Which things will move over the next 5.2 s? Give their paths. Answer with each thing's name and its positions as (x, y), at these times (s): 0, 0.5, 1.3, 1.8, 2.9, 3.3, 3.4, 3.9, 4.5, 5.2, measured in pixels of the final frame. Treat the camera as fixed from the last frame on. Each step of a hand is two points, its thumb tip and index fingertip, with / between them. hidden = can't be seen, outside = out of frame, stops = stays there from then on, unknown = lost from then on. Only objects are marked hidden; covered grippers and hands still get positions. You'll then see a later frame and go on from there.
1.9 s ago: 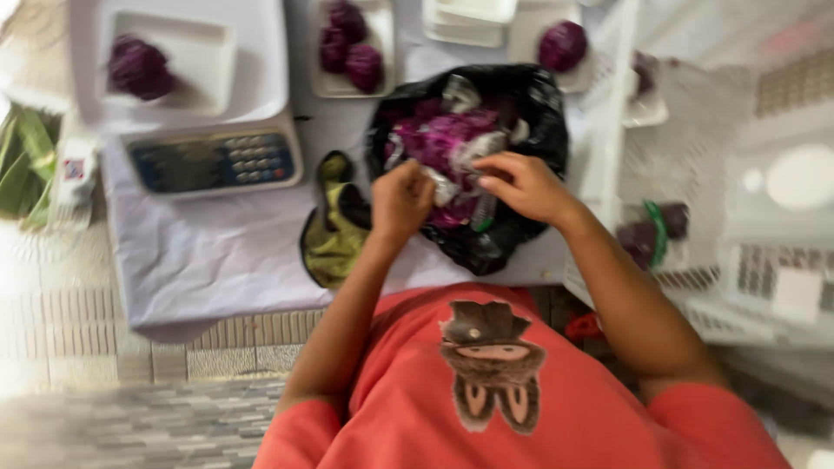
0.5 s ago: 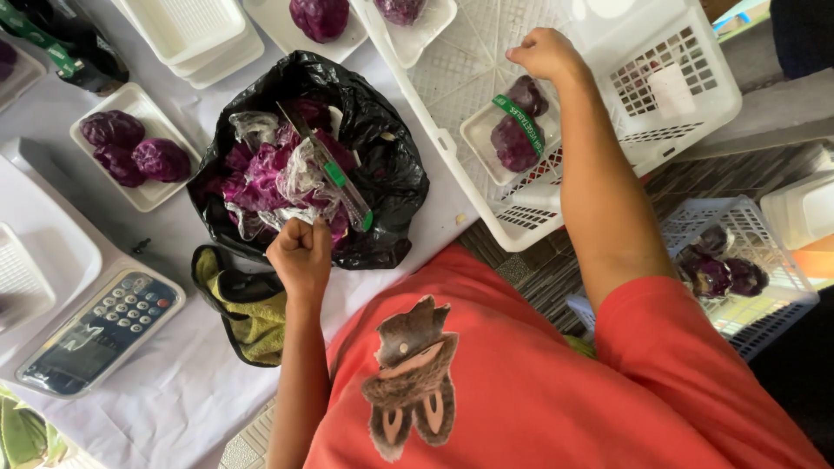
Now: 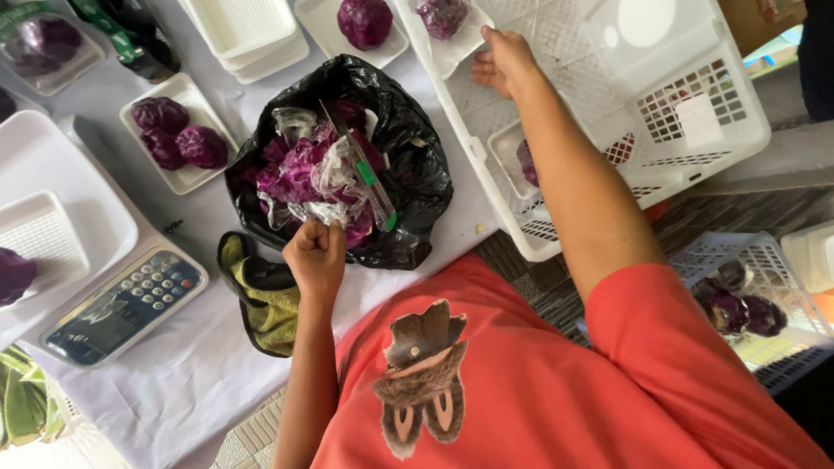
white foam tray: (456, 36) (465, 12) (244, 169) (266, 179) (302, 194) (318, 213) (308, 215) (299, 225) (293, 250) (292, 213)
small red cabbage: (442, 16) outside (243, 188) hidden hidden hidden hidden hidden hidden hidden
clear plastic wrap: (450, 27) (461, 5) (234, 174) (269, 178) (300, 188) (314, 205) (307, 205) (282, 198) (255, 216) (257, 169)
left hand: (331, 222)/(316, 255) (315, 234)/(303, 267) (341, 172)/(266, 132) (317, 175)/(318, 141) (325, 167)/(371, 179) (332, 173)/(374, 195) (314, 168)/(356, 182) (361, 182)/(326, 160) (343, 211)/(339, 175) (316, 148)/(311, 146)
right hand: (484, 27)/(484, 36) (498, 13)/(496, 18) (348, 102)/(327, 116) (335, 161)/(335, 156) (355, 179)/(322, 141) (368, 200)/(357, 159) (355, 193)/(350, 162) (352, 191)/(351, 163) (375, 229)/(363, 194) (362, 190)/(341, 149)

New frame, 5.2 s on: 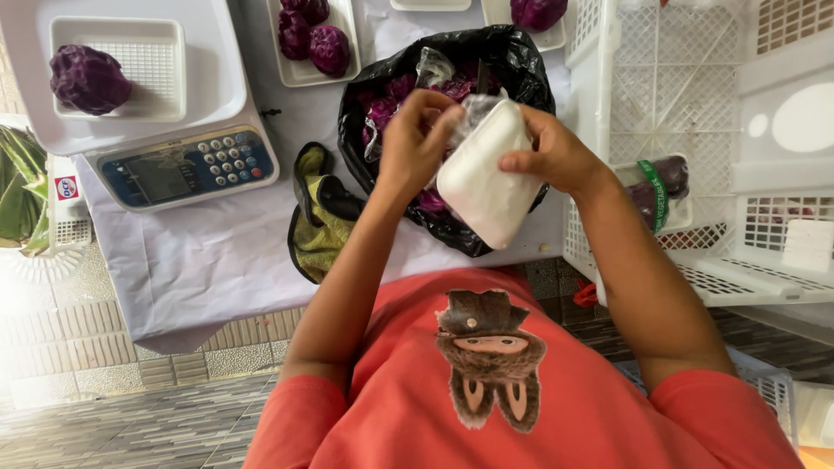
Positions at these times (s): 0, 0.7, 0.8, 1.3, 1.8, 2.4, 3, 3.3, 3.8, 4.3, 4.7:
white foam tray: (491, 175) (486, 144) (488, 139) (501, 138) (481, 115) (470, 122) (517, 100) (504, 99) (515, 4) outside outside
small red cabbage: hidden hidden hidden hidden (447, 117) (455, 117) (462, 116) (408, 112) (362, 95) (396, 98) (415, 100)
clear plastic wrap: (474, 116) (467, 95) (449, 97) (445, 153) (465, 74) (522, 168) (444, 84) (414, 90) (390, 92) (407, 89) (422, 75)
left hand: (465, 112)/(456, 108) (431, 118)/(428, 124) (405, 111)/(410, 119) (442, 132)/(441, 146) (480, 150)/(449, 91) (435, 151)/(446, 100) (501, 161)/(453, 90) (424, 122)/(388, 94) (333, 106)/(357, 75) (363, 108)/(375, 82) (383, 89)/(397, 84)
right hand: (488, 173)/(482, 123) (480, 144)/(500, 104) (498, 136)/(507, 94) (523, 123)/(524, 86) (497, 119)/(523, 91) (531, 107)/(532, 99) (514, 114)/(506, 84) (522, 106)/(527, 83) (562, 10)/outside outside outside/(473, 3)

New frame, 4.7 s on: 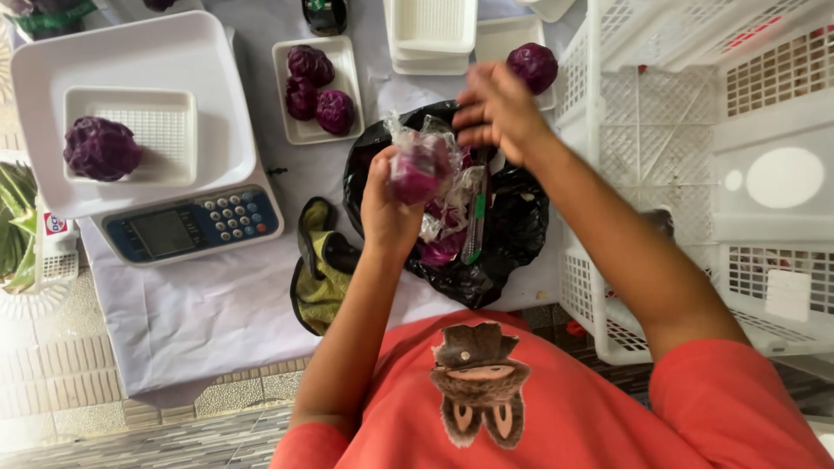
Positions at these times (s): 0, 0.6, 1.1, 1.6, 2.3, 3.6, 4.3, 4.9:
small red cabbage: (417, 172) (490, 193) (532, 162) (527, 161) (510, 183) (503, 196) (536, 186) (531, 179)
clear plastic wrap: (425, 154) (449, 193) (451, 203) (462, 204) (490, 213) stops
clear plastic wrap: hidden (487, 190) (530, 151) (524, 151) (501, 180) (483, 184) (491, 187) (507, 166)
left hand: (386, 163)/(399, 156) (432, 172)/(425, 155) (440, 165)/(444, 157) (463, 175)/(438, 155) (483, 203)/(478, 208) (488, 206)/(485, 226) (432, 194)/(429, 218) (510, 198)/(491, 177)
right hand: (472, 72)/(469, 78) (490, 205)/(480, 156) (579, 145)/(509, 146) (577, 146)/(496, 147) (480, 211)/(524, 148) (490, 227)/(488, 153) (543, 211)/(534, 147) (506, 201)/(536, 146)

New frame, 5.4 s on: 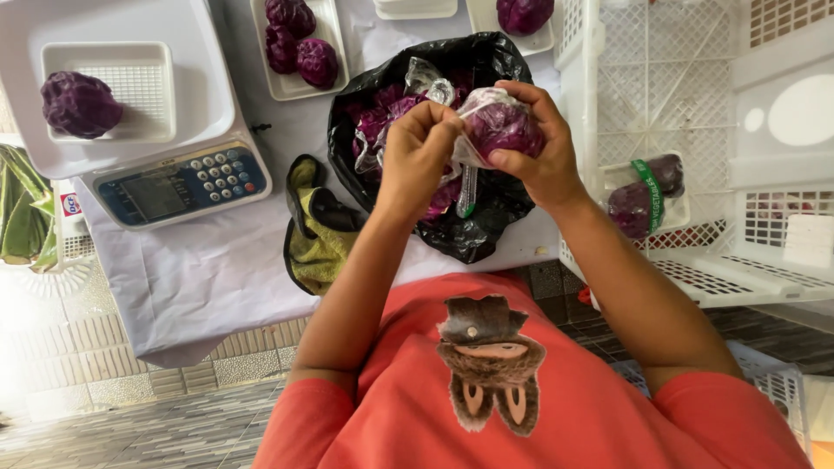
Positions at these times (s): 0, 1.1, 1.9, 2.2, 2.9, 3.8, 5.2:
small red cabbage: (502, 130) (522, 111) (517, 122) (499, 141) (479, 140) (480, 137) (472, 172)
clear plastic wrap: (474, 120) (506, 98) (490, 127) (474, 134) (454, 127) (468, 126) (498, 143)
left hand: (458, 121)/(459, 131) (484, 131)/(474, 117) (491, 153)/(491, 155) (459, 132)/(471, 158) (410, 108)/(429, 141) (475, 175)/(448, 83) (479, 214)/(478, 135)
right hand: (492, 155)/(502, 90) (559, 106)/(519, 72) (555, 96)/(515, 96) (515, 119)/(480, 103) (485, 164)/(473, 119) (469, 175)/(479, 106) (534, 99)/(534, 105)

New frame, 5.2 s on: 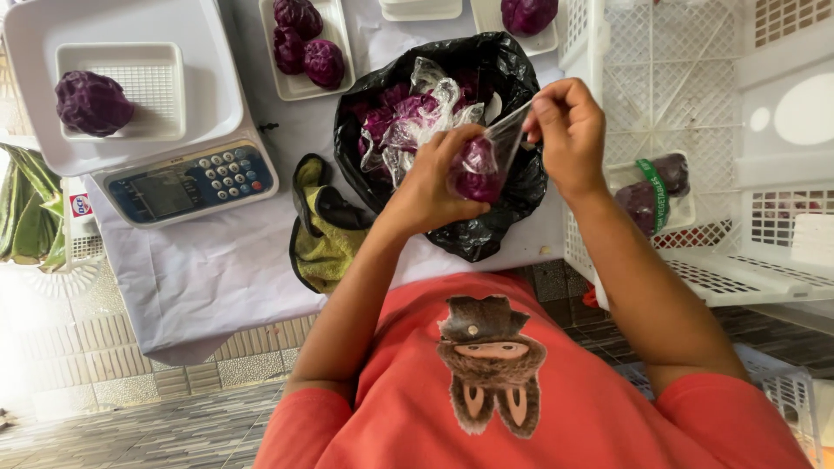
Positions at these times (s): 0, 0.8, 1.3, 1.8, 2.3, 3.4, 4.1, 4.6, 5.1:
small red cabbage: (476, 169) (461, 125) (449, 129) (443, 163) (402, 158) (410, 136) (433, 145) (401, 129) (398, 128)
clear plastic wrap: (502, 141) (490, 109) (480, 112) (500, 138) (506, 89) (488, 125) (453, 207) stops
green and clear utility knife: (471, 195) (471, 195) (471, 195) (471, 195) (471, 195) (471, 195) (477, 130) (458, 173) (422, 147)
left hand: (483, 212)/(482, 133) (464, 170)/(429, 88) (454, 152)/(419, 100) (398, 137)/(469, 120) (377, 134)/(426, 128) (418, 167)/(384, 110) (444, 185)/(409, 117) (397, 150)/(387, 112) (409, 155)/(386, 103)
right hand: (537, 97)/(537, 103) (512, 113)/(512, 122) (491, 128)/(500, 104) (533, 105)/(536, 116) (573, 94)/(561, 92) (487, 175)/(496, 141) (490, 127)/(495, 108) (471, 136)/(464, 93) (454, 168)/(431, 122)

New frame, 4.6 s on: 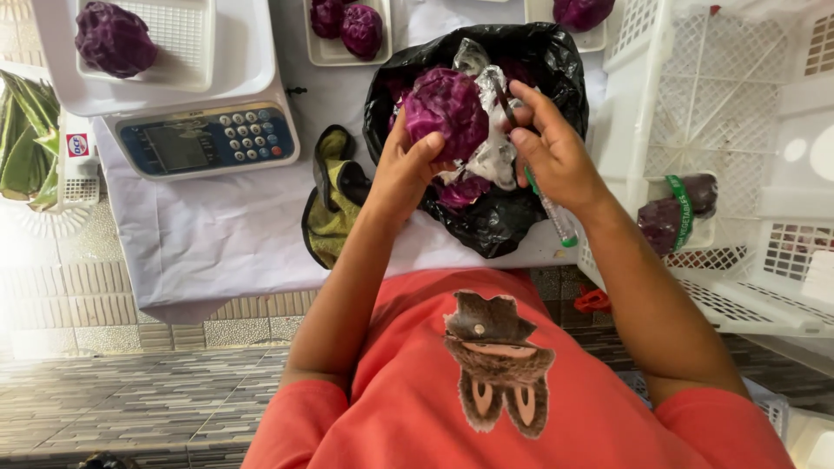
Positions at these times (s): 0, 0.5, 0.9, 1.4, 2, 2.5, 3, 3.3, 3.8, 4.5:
small red cabbage: (444, 115) (445, 114) (452, 119) (461, 125) (460, 129) (470, 146) (478, 149) (486, 152) (489, 161) (504, 156)
green and clear utility knife: (534, 176) (499, 144) (496, 139) (566, 175) (546, 203) stops
left hand: (441, 137)/(430, 95) (455, 145)/(434, 85) (463, 147)/(436, 91) (460, 162)/(448, 108) (469, 145)/(449, 108) (481, 162)/(467, 119) (488, 163)/(470, 121) (497, 176)/(479, 127) (489, 179)/(488, 130) (519, 202)/(499, 132)
right hand: (517, 132)/(515, 86) (495, 163)/(479, 112) (501, 152)/(480, 113) (549, 110)/(532, 71) (494, 151)/(504, 116) (486, 171)/(499, 145) (526, 122)/(532, 111) (512, 125)/(502, 108) (503, 154)/(499, 108) (532, 106)/(527, 107)

